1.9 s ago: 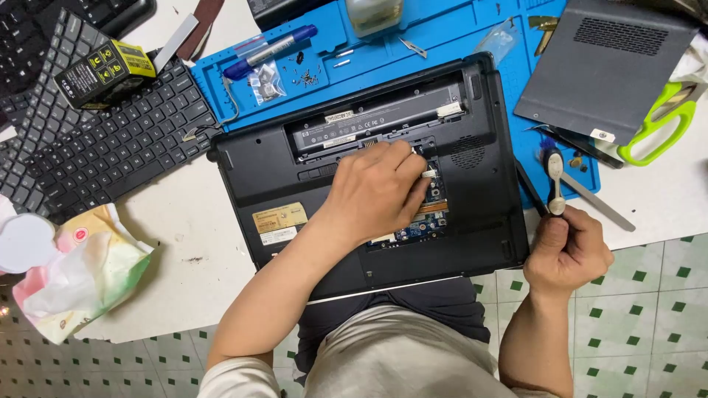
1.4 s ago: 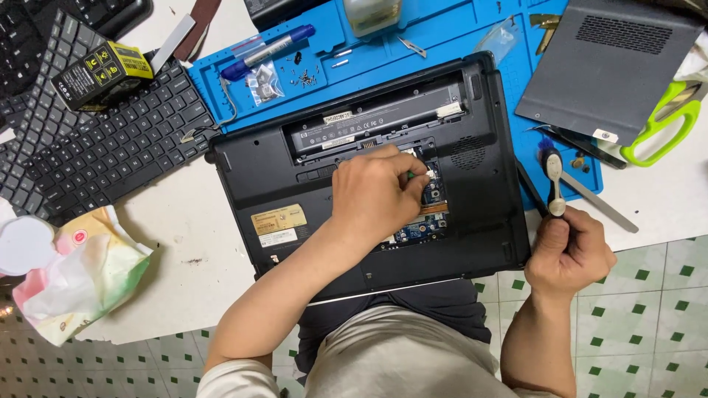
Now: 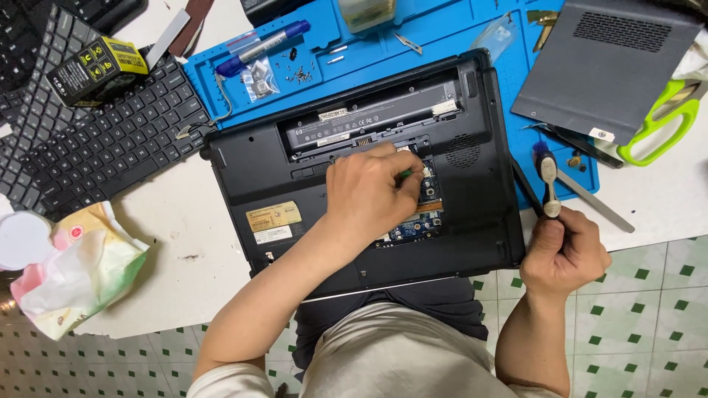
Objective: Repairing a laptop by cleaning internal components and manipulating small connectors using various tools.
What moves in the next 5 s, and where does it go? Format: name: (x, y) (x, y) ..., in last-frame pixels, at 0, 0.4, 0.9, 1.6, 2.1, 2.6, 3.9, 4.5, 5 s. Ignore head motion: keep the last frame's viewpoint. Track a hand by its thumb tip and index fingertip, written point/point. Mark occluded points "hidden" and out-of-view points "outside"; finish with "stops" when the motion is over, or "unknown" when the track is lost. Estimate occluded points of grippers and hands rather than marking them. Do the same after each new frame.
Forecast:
left hand: (411, 175)/(418, 171) (412, 173)/(417, 178) (410, 174)/(419, 176) (413, 184)/(415, 175) (419, 195)/(420, 175) (425, 171)/(410, 180) (422, 170)/(415, 173) (422, 171)/(414, 171) (416, 172)/(414, 173)

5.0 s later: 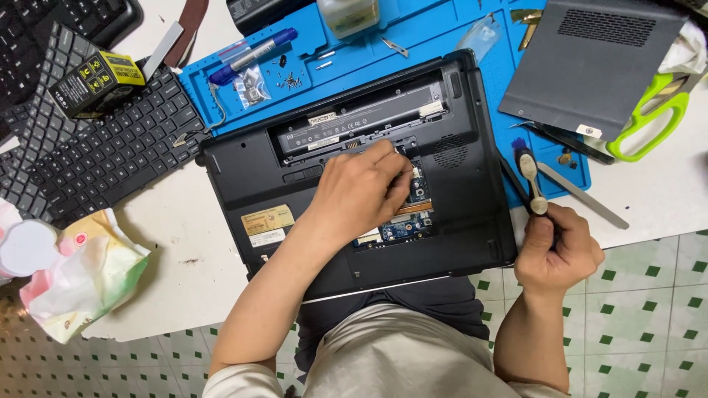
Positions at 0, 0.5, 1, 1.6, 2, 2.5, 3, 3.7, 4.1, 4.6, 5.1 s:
blue and white toothbrush: (539, 207) (538, 204) (537, 202) (538, 202) (543, 201) (387, 239) (308, 223) stops
left hand: (403, 171)/(402, 172) (405, 170)/(402, 172) (402, 171)/(400, 175) (408, 171)/(395, 176) (385, 180)/(393, 169) (407, 258)/(409, 255) (313, 229)/(327, 227) (319, 227)/(325, 235) (319, 227)/(325, 235) (318, 226)/(326, 230) (319, 227)/(327, 229)
right hand: (546, 215)/(545, 206) (544, 213)/(544, 203) (542, 213)/(545, 203) (541, 215)/(546, 204) (546, 212)/(548, 202) (417, 277)/(422, 249) (416, 168)/(418, 163) (417, 164)/(414, 169) (431, 160)/(424, 175) (427, 159)/(424, 176) (413, 170)/(417, 170)

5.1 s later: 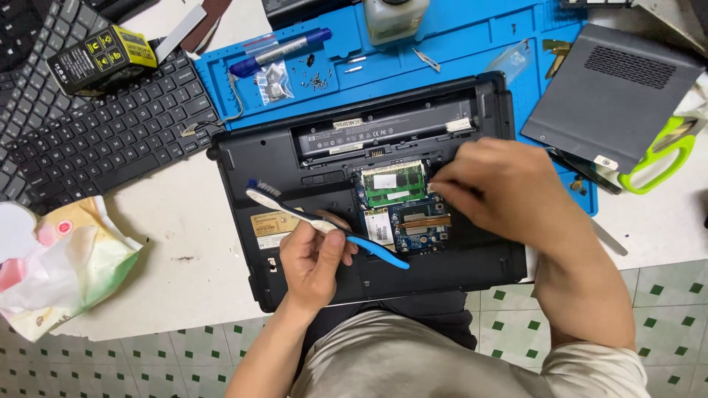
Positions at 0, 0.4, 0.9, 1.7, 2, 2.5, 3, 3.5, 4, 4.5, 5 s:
blue and white toothbrush: (327, 228) (423, 196) (551, 71) (545, 73) (544, 70) (540, 72) (543, 71) (546, 72) (540, 74) stops
left hand: (336, 233)/(342, 236) (444, 210)/(422, 214) (427, 185)/(417, 188) (424, 183)/(416, 193) (428, 185)/(423, 190) (425, 187)/(424, 191) (423, 189)/(423, 190) (420, 184)/(425, 178) (413, 195)/(440, 179) (418, 194)/(443, 176) (421, 194)/(422, 185)
right hand: (434, 183)/(438, 184) (426, 225)/(422, 210) (528, 79)/(506, 83) (529, 75)/(504, 80) (528, 73)/(502, 81) (524, 76)/(500, 82) (526, 75)/(500, 82) (528, 76)/(504, 74) stops

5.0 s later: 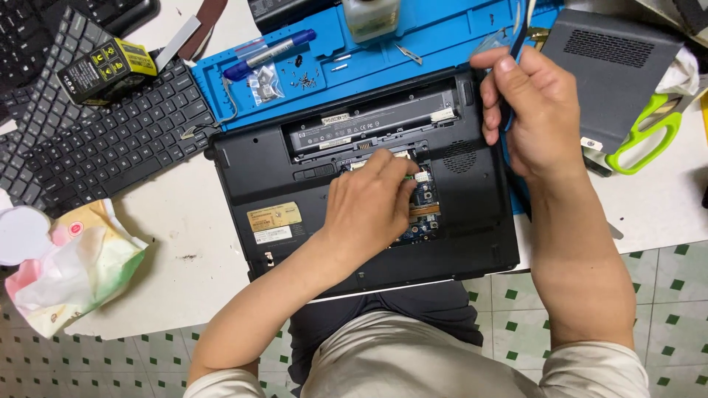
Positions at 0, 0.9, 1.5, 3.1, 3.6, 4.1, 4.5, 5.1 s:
blue and white toothbrush: (514, 53) (546, 66) (566, 99) (523, 71) (523, 72) (528, 72) (504, 81) (283, 192)
left hand: (410, 181)/(410, 172) (409, 191)/(406, 174) (410, 185)/(426, 152) outside unknown
right hand: (498, 59)/(476, 60) (507, 58)/(501, 57) (498, 60)/(484, 51) (506, 68)/(488, 111) (511, 61)/(494, 100) (505, 73)/(492, 108) (476, 112)/(453, 131) (569, 159)/(566, 153)

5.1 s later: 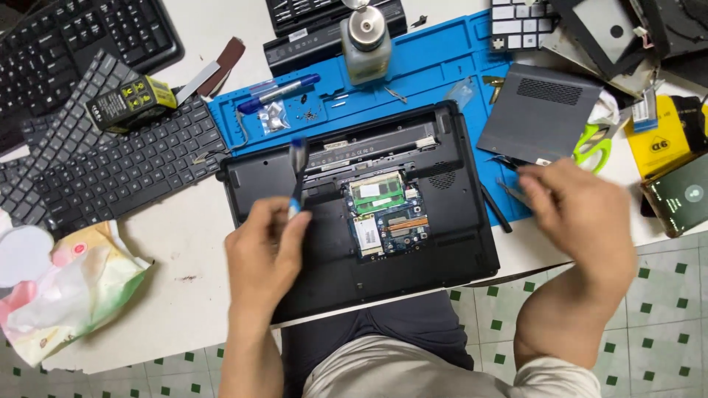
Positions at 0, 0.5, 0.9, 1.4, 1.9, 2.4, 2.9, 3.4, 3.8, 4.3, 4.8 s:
blue and white toothbrush: (294, 205) (283, 228) (291, 222) (295, 219) (292, 222) stops
curved metal tweezers: (520, 198) (528, 209) (474, 207) (452, 199) (444, 200) (444, 200) (443, 200) (442, 202) (447, 195) (447, 200) (447, 190)
left hand: (304, 215)/(296, 212) (287, 226)/(276, 227) (294, 220)/(284, 218) (304, 219)/(287, 207) (304, 218)/(288, 207) (299, 219)/(286, 208) stops
right hand: (528, 175)/(526, 172) (520, 207)/(525, 205) (476, 211)/(473, 202) (454, 204)/(458, 200) (443, 200)/(454, 205) (443, 200)/(453, 203) (444, 200)/(463, 212) (442, 199)/(455, 206) (451, 195)/(456, 198) (450, 198)/(452, 199) (439, 200)/(450, 186)

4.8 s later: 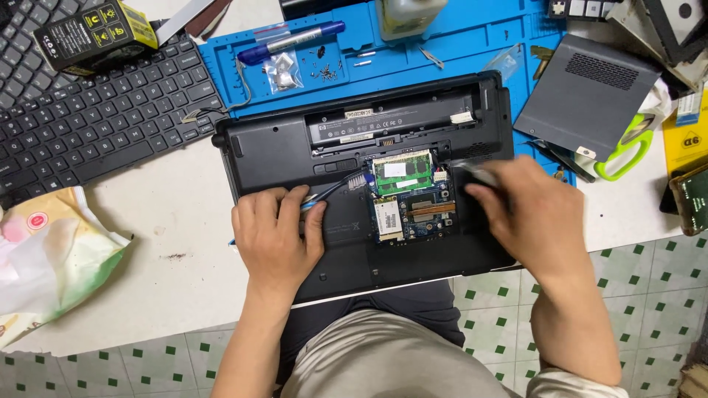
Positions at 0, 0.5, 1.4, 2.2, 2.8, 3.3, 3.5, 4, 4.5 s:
blue and white toothbrush: (306, 205) (307, 203) (315, 205) (323, 201) (330, 205) (323, 207) stops
curved metal tweezers: (485, 177) (450, 185) (536, 193) (548, 182) stops
left hand: (318, 200)/(304, 190) (318, 199)/(304, 190) (427, 182)/(420, 172) (440, 164)/(428, 179) (435, 179)/(429, 175) (442, 174)/(430, 183) (439, 175)/(427, 182) (443, 176)/(426, 182) (438, 175)/(426, 184)
right hand: (473, 188)/(486, 172) (453, 180)/(449, 170) (519, 178)/(517, 179) (530, 175)/(525, 175) (531, 174)/(526, 177) (533, 173)/(528, 168) (534, 173)/(530, 178) (532, 174)/(528, 179) (533, 174)/(528, 170)

